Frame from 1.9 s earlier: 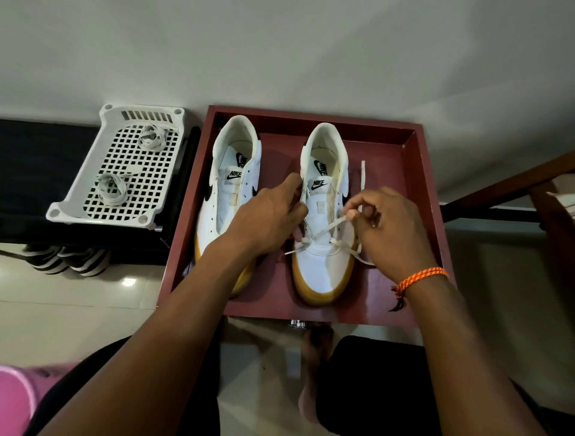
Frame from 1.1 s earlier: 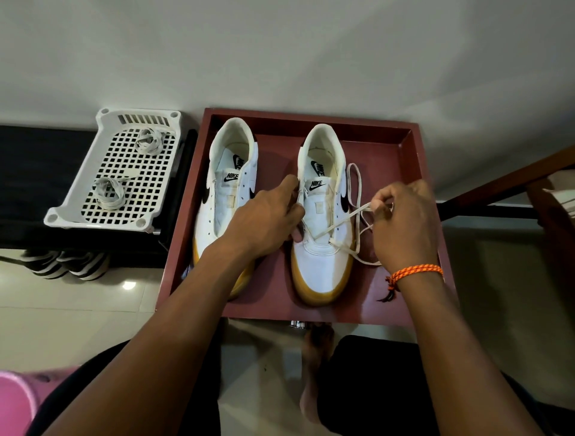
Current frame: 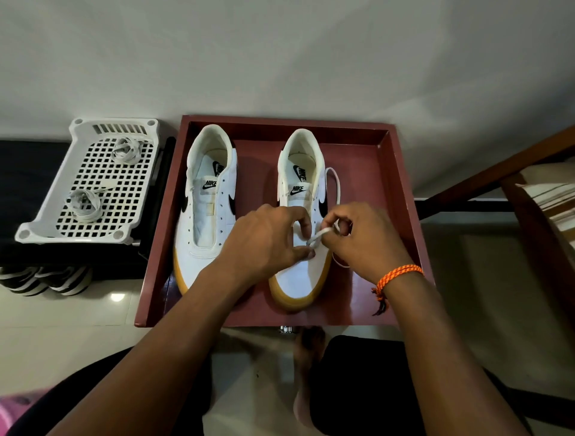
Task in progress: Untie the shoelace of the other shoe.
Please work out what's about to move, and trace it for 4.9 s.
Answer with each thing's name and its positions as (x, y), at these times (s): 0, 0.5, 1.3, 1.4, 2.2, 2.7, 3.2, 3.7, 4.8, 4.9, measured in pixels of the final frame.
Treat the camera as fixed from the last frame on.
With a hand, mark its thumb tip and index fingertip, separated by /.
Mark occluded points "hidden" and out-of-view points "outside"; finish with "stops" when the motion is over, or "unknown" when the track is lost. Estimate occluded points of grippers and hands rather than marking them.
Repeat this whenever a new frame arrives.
loose white shoelace: (327, 228) (317, 229) (306, 216) (307, 213) (306, 204) (306, 204) (307, 208) (307, 205) (298, 199) (297, 199)
left hand: (319, 249)/(306, 234) (311, 235)/(302, 239) (274, 210)/(260, 221) (281, 205)/(267, 217) (270, 199)/(279, 197) (285, 198)/(284, 199) (299, 218)/(297, 219) (306, 231)/(305, 230) (305, 235)/(309, 233) (305, 228)/(306, 231)
right hand: (324, 231)/(323, 233) (314, 232)/(308, 233) (309, 254)/(300, 207) (308, 253)/(303, 205) (301, 258)/(306, 230) stops

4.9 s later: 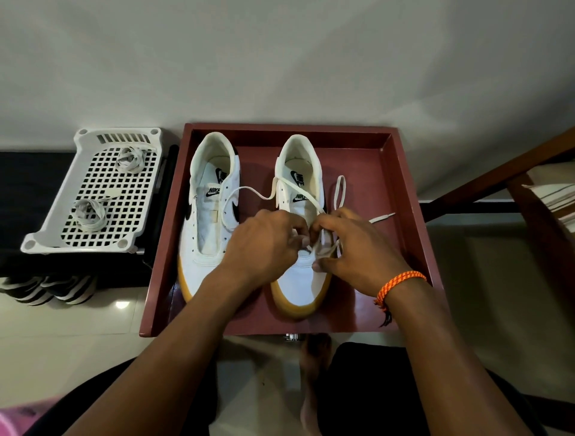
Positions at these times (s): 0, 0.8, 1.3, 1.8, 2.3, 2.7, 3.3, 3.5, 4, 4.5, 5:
loose white shoelace: (301, 205) (304, 207) (305, 204) (297, 206) (296, 211) (291, 203) (311, 214) (323, 203) (346, 219) (324, 226) (330, 214)
left hand: (309, 234)/(310, 236) (289, 200)/(287, 206) (308, 239)/(309, 241) (282, 207)/(286, 221) (271, 208)/(290, 217) (280, 206)/(289, 218) (305, 209)/(311, 206) (308, 212)/(316, 203) (294, 219)/(298, 181) (302, 219)/(302, 211) (315, 210)/(320, 197)
right hand: (309, 267)/(313, 235) (309, 267)/(314, 237) (309, 266)/(313, 237) (310, 267)/(313, 240) (310, 266)/(314, 240) (312, 267)/(313, 244) (314, 213)/(319, 235) (329, 196)/(324, 216) (427, 196)/(421, 187) (336, 247)/(335, 234) (321, 224)/(321, 217)

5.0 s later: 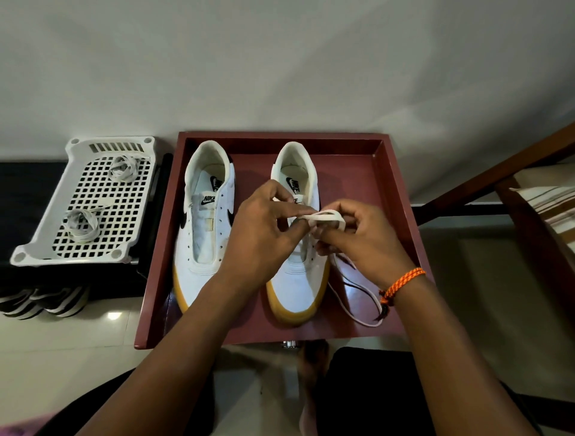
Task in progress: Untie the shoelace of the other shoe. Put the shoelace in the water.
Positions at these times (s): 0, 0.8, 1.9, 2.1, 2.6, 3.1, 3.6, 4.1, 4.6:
white Nike sneaker: (296, 234) (296, 234) (294, 232) (310, 234) stops
loose white shoelace: (325, 220) (311, 226) (293, 222) (295, 232) (294, 234) (181, 251) outside outside outside
left hand: (310, 217)/(315, 204) (312, 233)/(314, 208) (268, 216)/(275, 208) (265, 221)/(274, 212) (255, 233)/(265, 225) (64, 287)/(78, 276) outside outside outside
right hand: (317, 230)/(317, 223) (312, 233)/(311, 220) (284, 276)/(295, 243) (291, 274)/(298, 255) (298, 269)/(294, 261) (134, 281)/(150, 275) outside outside outside

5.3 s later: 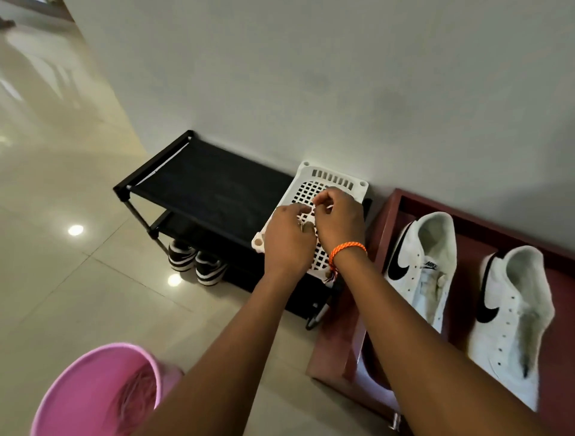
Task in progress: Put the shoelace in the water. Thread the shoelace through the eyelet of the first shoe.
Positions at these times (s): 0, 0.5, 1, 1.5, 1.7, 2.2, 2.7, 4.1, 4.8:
white Nike sneaker: (418, 288) (418, 288) (418, 288) (418, 288) (418, 288) (418, 288) (418, 288) (426, 298) (440, 304)
white Nike sneaker: (510, 328) (510, 328) (510, 328) (510, 328) (480, 329) (502, 334) (561, 362) outside outside
coiled white shoelace: hidden hidden (373, 243) (490, 329) (500, 340) (534, 340) (548, 336) (472, 359) (462, 332)
coiled white shoelace: hidden hidden (415, 200) (504, 293) outside stops
left hand: (305, 222)/(309, 207) (304, 247)/(312, 242) (376, 224)/(381, 218) (500, 310)/(509, 304) (502, 331)/(515, 303) (536, 331)/(542, 297) (554, 328)/(560, 292) (411, 298)/(417, 265) (422, 334)/(416, 291)
right hand: (324, 206)/(313, 200) (334, 205)/(327, 204) (422, 199)/(421, 194) (536, 327)/(550, 293) (518, 364)/(553, 326) (539, 359)/outside outside (474, 319)/(469, 312) (447, 331)/(449, 330)

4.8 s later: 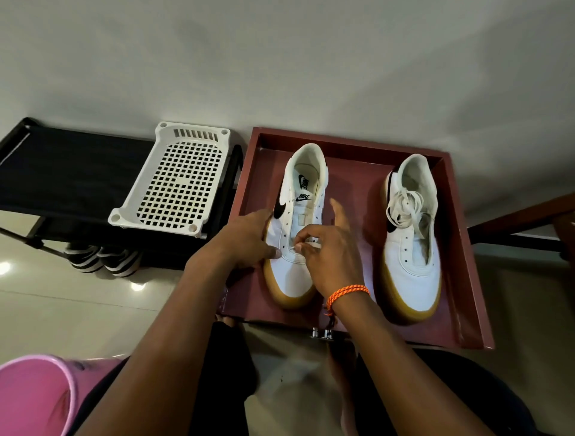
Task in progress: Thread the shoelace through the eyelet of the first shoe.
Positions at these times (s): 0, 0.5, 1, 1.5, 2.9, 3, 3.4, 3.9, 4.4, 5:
coiled white shoelace: (311, 243) (306, 240) (303, 247) (307, 243) (294, 212) (286, 201) (296, 245) (277, 231) (337, 240) (310, 224)
left hand: (279, 255)/(275, 220) (279, 255)/(276, 218) (283, 262)/(281, 219) (292, 258)/(274, 248) (283, 186)/(285, 198) (269, 169)/(272, 182) (302, 239)/(279, 255) (284, 192)/(279, 207) (303, 250)/(308, 239) (310, 220)/(310, 229)
right hand: (298, 246)/(294, 245) (302, 243)/(293, 245) (291, 248)/(278, 240) (289, 254)/(285, 222) (299, 253)/(301, 224) (299, 253)/(301, 226) (297, 253)/(302, 234) (312, 236)/(309, 240) (349, 215)/(332, 228) (323, 222)/(310, 222)

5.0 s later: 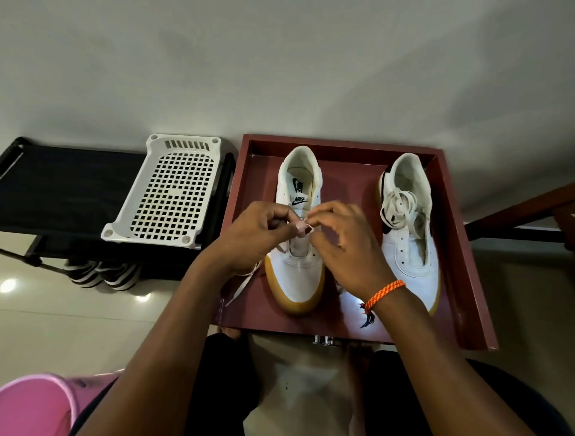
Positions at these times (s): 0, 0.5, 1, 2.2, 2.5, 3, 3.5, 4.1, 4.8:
coiled white shoelace: (302, 230) (300, 232) (311, 220) (315, 221) (302, 224) (246, 229) (238, 220) (243, 233) (248, 234)
left hand: (301, 226)/(302, 235) (304, 215)/(298, 232) (295, 196)/(303, 209) (307, 208)/(330, 194) (284, 201)/(309, 198) (309, 222)/(319, 232) (309, 232)/(310, 231) (307, 241)/(307, 235) (307, 241)/(307, 237)
right hand: (314, 228)/(302, 228) (310, 223)/(301, 227) (323, 221)/(317, 241) (317, 223)/(318, 250) (325, 226)/(325, 249) (314, 232)/(315, 248) (312, 241)/(316, 248) (299, 270)/(322, 228) (304, 266)/(317, 226)

